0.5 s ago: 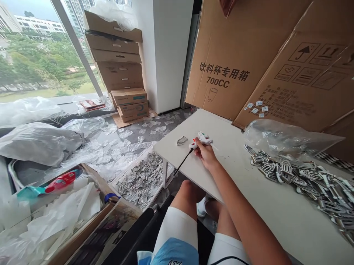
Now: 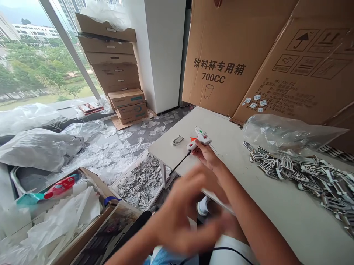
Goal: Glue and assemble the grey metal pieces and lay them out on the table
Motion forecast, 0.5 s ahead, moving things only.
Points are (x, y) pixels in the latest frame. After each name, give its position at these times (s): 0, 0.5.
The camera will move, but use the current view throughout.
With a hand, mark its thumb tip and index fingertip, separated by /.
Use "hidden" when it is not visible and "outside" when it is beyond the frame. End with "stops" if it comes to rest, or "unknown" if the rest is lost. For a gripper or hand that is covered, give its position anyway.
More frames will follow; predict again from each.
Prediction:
grey metal piece: (178, 140) (172, 135)
left hand: (214, 186)/(207, 182) (177, 137)/(173, 133)
right hand: (196, 140)/(193, 140) (189, 136)/(187, 143)

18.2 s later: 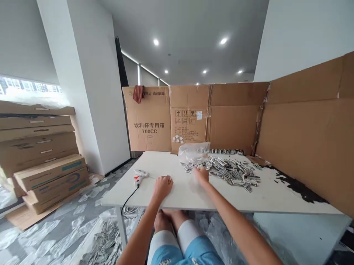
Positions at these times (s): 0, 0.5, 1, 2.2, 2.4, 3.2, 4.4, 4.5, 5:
grey metal piece: hidden hidden hidden (205, 165) (205, 165) (204, 179) (192, 188) (188, 194) (180, 202)
left hand: (170, 180)/(171, 185) (174, 180)/(173, 186) (173, 179)/(171, 186) (175, 180)/(172, 185) (179, 182)/(175, 185) (184, 185)/(186, 185) (174, 199)/(172, 202) (175, 202)/(173, 205) (177, 207)/(172, 210)
right hand: (195, 168)/(196, 170) (184, 173)/(185, 176) (190, 169)/(186, 170) (205, 176)/(201, 174) (205, 175)/(200, 174) (205, 182)/(205, 180) (196, 190)/(191, 188) (193, 197)/(186, 194) (183, 208)/(180, 196)

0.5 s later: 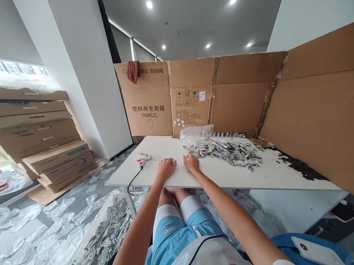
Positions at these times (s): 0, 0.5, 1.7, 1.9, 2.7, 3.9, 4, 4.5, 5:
grey metal piece: hidden hidden (206, 147) (205, 147) (205, 160) (193, 168) (190, 174) (182, 182) (181, 187)
left hand: (174, 162)/(173, 167) (173, 160)/(171, 167) (176, 162)/(173, 167) (179, 164)/(176, 166) (185, 166)/(186, 166) (175, 179)/(174, 181) (177, 182)/(175, 185) (179, 186)/(174, 189) (178, 187)/(175, 189)
right hand: (185, 155)/(186, 158) (191, 151)/(186, 152) (205, 157)/(202, 156) (205, 157)/(201, 156) (206, 163)/(206, 161) (197, 170)/(192, 169) (195, 177)/(188, 174) (185, 187)/(182, 176) (182, 191)/(177, 180)

